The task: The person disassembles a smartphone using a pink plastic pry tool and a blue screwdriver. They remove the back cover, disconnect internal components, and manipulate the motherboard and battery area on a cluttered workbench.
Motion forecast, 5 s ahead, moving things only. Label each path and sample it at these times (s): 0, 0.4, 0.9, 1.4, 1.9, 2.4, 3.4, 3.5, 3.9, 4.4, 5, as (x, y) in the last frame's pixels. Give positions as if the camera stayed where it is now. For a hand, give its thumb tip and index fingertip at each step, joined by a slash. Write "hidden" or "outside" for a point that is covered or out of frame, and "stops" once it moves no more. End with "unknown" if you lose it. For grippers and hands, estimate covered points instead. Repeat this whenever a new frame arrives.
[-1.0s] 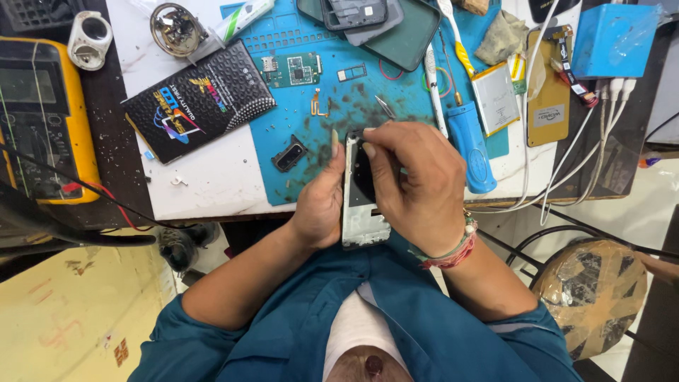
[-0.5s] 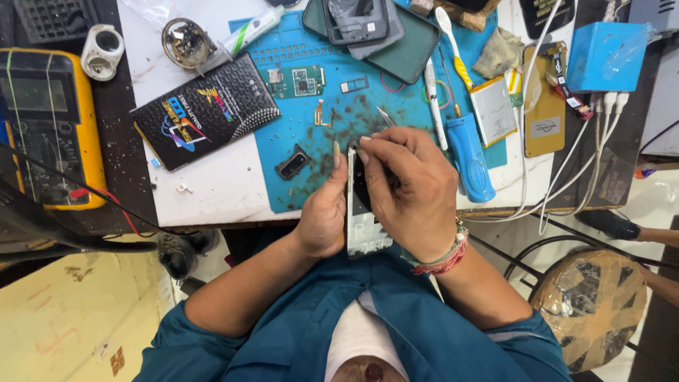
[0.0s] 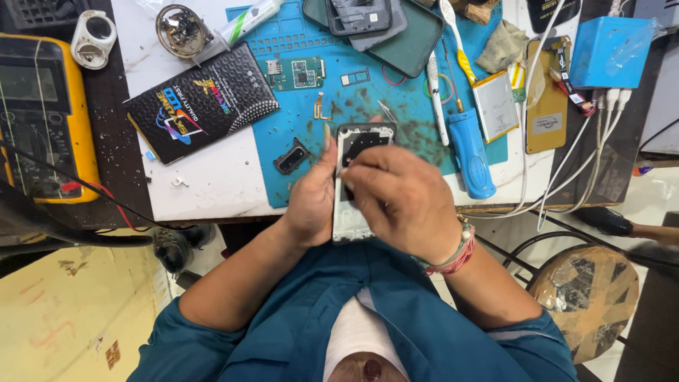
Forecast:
smartphone chassis frame: (358, 180) (354, 170) (364, 193) (362, 170) (366, 169) (370, 196) (360, 165) (357, 164) (360, 163) (353, 157) (371, 193)
pink pry tool: hidden (423, 210) (429, 207) (436, 203) (443, 199) (406, 141) (420, 221) (423, 209) (422, 214) (421, 221) (475, 172)
left hand: (330, 138)/(377, 125) (318, 125)/(373, 112) (342, 147)/(379, 141) (327, 128)/(380, 112) (330, 126)/(383, 115) (348, 146)/(389, 141) (324, 121)/(373, 99) (320, 119)/(368, 95) (323, 122)/(377, 99) (311, 112)/(365, 86) (351, 142)/(394, 126)
right hand: (356, 188)/(348, 175) (346, 235)/(329, 220) (370, 149)/(364, 133) (354, 205)/(343, 192) (354, 208)/(341, 194) (379, 142)/(372, 128) (357, 247)/(339, 229) (360, 246)/(341, 230) (369, 192)/(358, 180) (353, 243)/(333, 224) (386, 154)/(378, 137)

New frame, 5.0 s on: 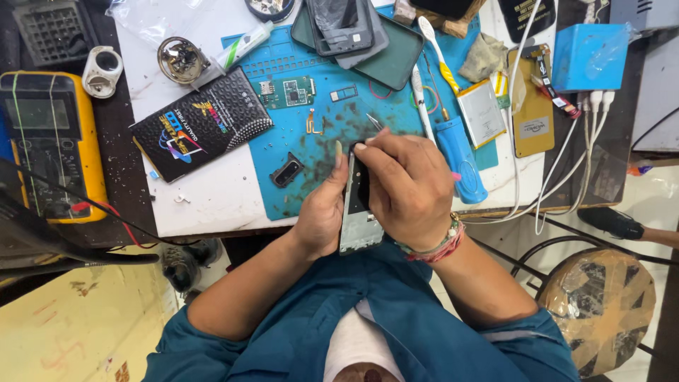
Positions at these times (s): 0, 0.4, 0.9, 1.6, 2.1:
smartphone chassis frame: (361, 202) (345, 173) (349, 183) (338, 177) (334, 177)
pink pry tool: (453, 176) (425, 225) hidden hidden hidden
left hand: (339, 154)/(379, 137) (297, 133)/(357, 121) (302, 159)/(347, 135) (310, 169)/(342, 131) (310, 166)/(345, 130)
right hand: (370, 164)/(360, 148) (358, 244)/(339, 228) (361, 159)/(359, 144) (348, 150)/(342, 132) (348, 156)/(338, 137)

